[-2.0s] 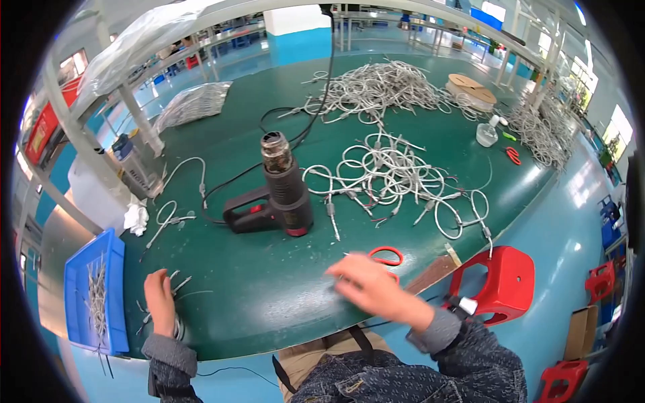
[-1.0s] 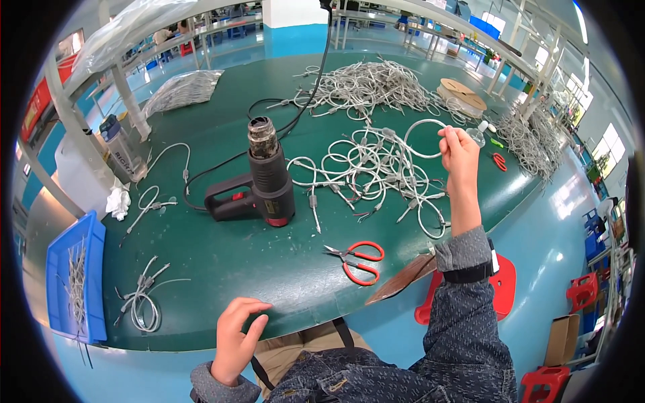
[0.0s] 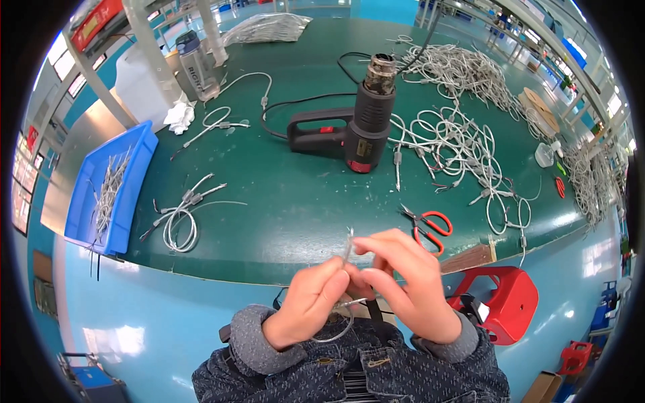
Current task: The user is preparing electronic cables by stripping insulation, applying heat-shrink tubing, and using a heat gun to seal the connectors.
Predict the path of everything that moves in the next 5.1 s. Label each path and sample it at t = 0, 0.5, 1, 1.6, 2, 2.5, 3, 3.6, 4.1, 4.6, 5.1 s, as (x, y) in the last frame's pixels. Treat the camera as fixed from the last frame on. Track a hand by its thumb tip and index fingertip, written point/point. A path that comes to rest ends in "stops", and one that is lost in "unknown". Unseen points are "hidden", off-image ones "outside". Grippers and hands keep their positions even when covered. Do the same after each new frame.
gray cable with connector: (345, 294) (364, 294) (356, 297) (364, 292) (352, 290) (361, 289) (363, 290) (377, 296) (366, 294) (351, 297) (356, 293)
left hand: (342, 269)/(359, 277) (327, 261)/(332, 247) (340, 263)/(344, 257) (341, 264)/(342, 260) (348, 265)/(348, 262) (347, 261)/(351, 251) (354, 261)/(348, 248) (358, 279)/(347, 266) (365, 277)/(348, 266) (354, 271)/(349, 263) (343, 264)/(343, 254)
right hand: (369, 270)/(359, 253) (360, 271)/(351, 271) (355, 277)/(343, 279) (354, 276)/(351, 272) (355, 277)/(351, 276) (362, 269)/(352, 274) (364, 263)/(348, 274) (364, 273)/(355, 293) (360, 276)/(353, 287) (358, 281)/(353, 286) (361, 269)/(347, 275)

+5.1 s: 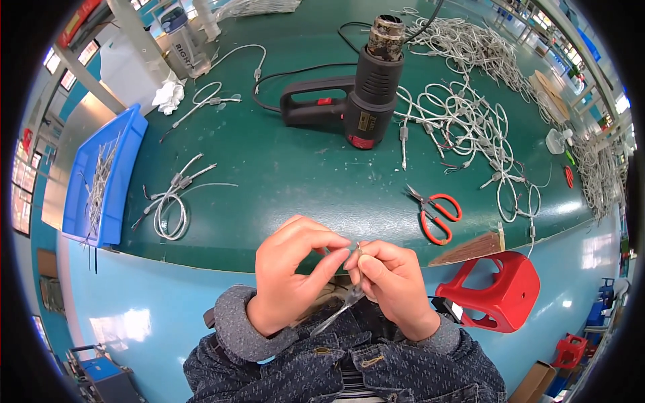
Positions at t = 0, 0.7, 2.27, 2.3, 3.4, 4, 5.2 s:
gray cable with connector: (354, 295) (366, 280) (367, 303) (367, 303) (347, 294) (352, 314) (338, 316)
left hand: (342, 254)/(341, 243) (353, 249)/(349, 242) (350, 261)/(344, 249) (351, 263)/(344, 250) (356, 268)/(337, 254) (356, 287)/(337, 265) (349, 285)/(338, 280)
right hand: (361, 259)/(346, 265) (370, 254)/(367, 259) (363, 255)/(352, 278) (363, 256)/(352, 279) (356, 260)/(344, 278) (359, 268)/(351, 296) (344, 274)/(334, 286)

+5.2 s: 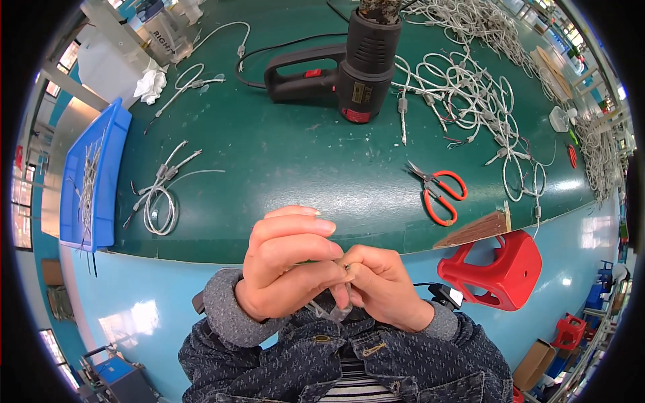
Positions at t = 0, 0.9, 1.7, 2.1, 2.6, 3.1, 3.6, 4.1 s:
red-handled scissors: (436, 189) (436, 189) (436, 189) (436, 189) (433, 192) (425, 210) (321, 269) (221, 162)
gray cable with connector: (338, 311) (339, 295) (341, 288) (323, 272) (252, 235) (244, 247) (164, 326) (172, 321)
left hand: (348, 277)/(336, 274) (337, 248)/(339, 243) (340, 249)/(344, 233) (321, 239)/(324, 232) (242, 190)/(252, 175) (234, 191)/(261, 186) (114, 323)/(141, 314) (146, 289)/(166, 284)
right hand: (343, 265)/(333, 279) (354, 249)/(345, 268) (356, 241)/(340, 259) (347, 234)/(339, 237) (443, 198)/(439, 176) (424, 216)/(414, 181) (317, 275)/(285, 256) (223, 176)/(214, 167)

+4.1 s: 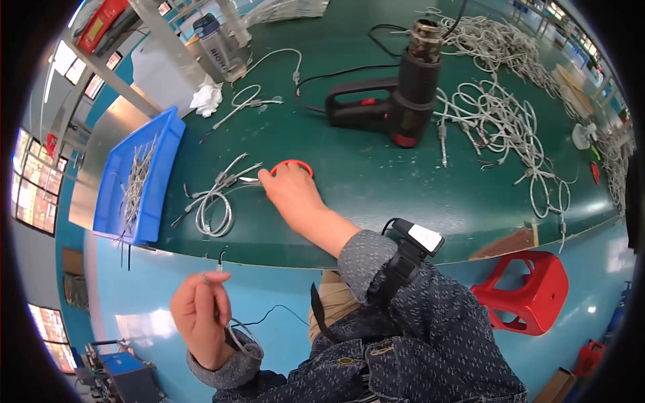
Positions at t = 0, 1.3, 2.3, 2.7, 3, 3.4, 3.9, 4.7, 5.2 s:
red-handled scissors: (279, 176) (417, 232) (412, 233) (406, 232) (414, 236) (472, 194) stops
gray cable with connector: (223, 312) (349, 214) (345, 225) (337, 226) (334, 226) (329, 221) (314, 208) (294, 255) (325, 266)
long clear heat-shrink tube: (247, 185) (397, 202) (394, 200) hidden hidden hidden hidden (377, 210) (377, 210)
left hand: (202, 279)/(221, 278) (392, 201)/(394, 199) (390, 204)/(390, 202) (389, 203)/(387, 201) (383, 201)/(380, 196) (385, 201)/(380, 192) (359, 175)/(367, 179) (325, 223)/(332, 227) (363, 241)/(361, 241)
right hand: (280, 190)/(272, 180) (399, 240)/(409, 207) (398, 237)/(406, 210) (400, 235)/(410, 216) (409, 239)/(421, 222) (475, 204)/(475, 184) (412, 201)/(415, 195) (424, 193)/(424, 190) (396, 232)/(394, 223)

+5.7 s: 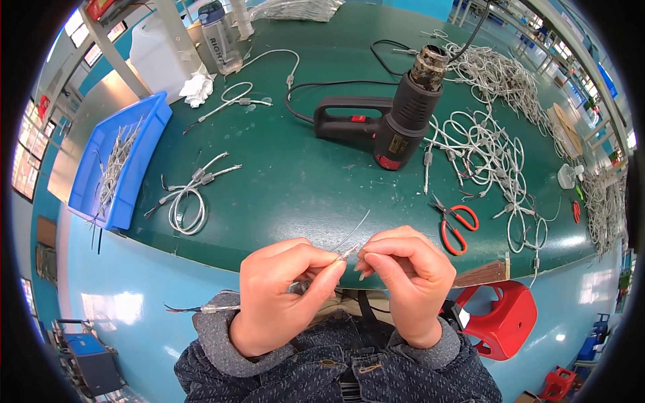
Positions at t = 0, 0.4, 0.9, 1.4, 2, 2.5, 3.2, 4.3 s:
gray cable with connector: (300, 286) (307, 287) (309, 287) (308, 286) (307, 287) (306, 284) (323, 123) (366, 71)
short clear heat-shrink piece: (359, 248) (359, 253) (359, 254) (359, 254) (361, 258) (363, 253) (402, 87) (423, 57)
left hand: (334, 266)/(332, 264) (338, 271)/(338, 266) (342, 273)/(340, 266) (338, 268)/(342, 262) (343, 271)/(349, 260) (338, 264)/(346, 257) (373, 108)/(386, 88) (400, 64)/(402, 56)
right hand: (372, 252)/(369, 251) (367, 254)/(369, 251) (368, 254)/(371, 250) (368, 256)/(370, 249) (370, 259)/(370, 256) (371, 259)/(375, 250) (429, 236)/(426, 228) (463, 245)/(457, 215)

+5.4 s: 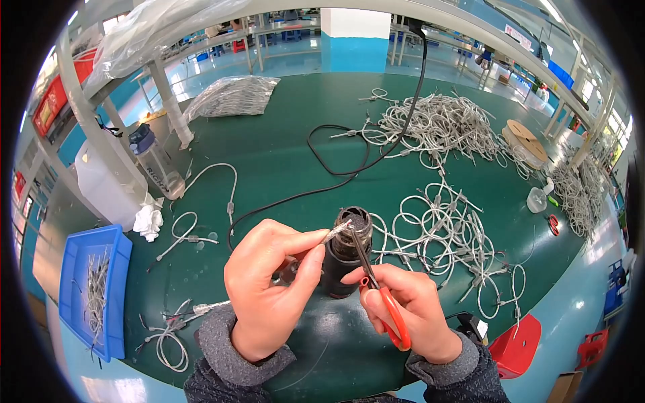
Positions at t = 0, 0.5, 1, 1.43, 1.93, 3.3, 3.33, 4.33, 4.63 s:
red-handled scissors: (377, 290) (378, 286) (381, 286) (386, 286) (391, 265) (392, 288) (390, 288) (390, 274) (396, 276)
gray cable with connector: (287, 270) (292, 267) (286, 270) (285, 273) (287, 275) (299, 279) (299, 279) (279, 256) (284, 257)
short clear heat-shrink piece: (344, 226) (347, 226) (345, 231) (347, 233) (344, 234) (352, 243) (352, 243) (334, 211) (341, 216)
left hand: (317, 250)/(319, 233) (320, 252)/(324, 234) (310, 252)/(321, 234) (315, 254)/(324, 238) (315, 261)/(328, 240) (324, 265)/(337, 247) (326, 266)/(339, 249) (308, 232)/(312, 216) (313, 235)/(317, 221)
right hand: (366, 295)/(346, 282) (369, 288)/(349, 273) (365, 295)/(357, 271) (368, 300)/(362, 266) (394, 271)/(391, 234) (375, 308)/(365, 264) (374, 310)/(365, 266) (387, 288)/(390, 247) (400, 283)/(395, 242)

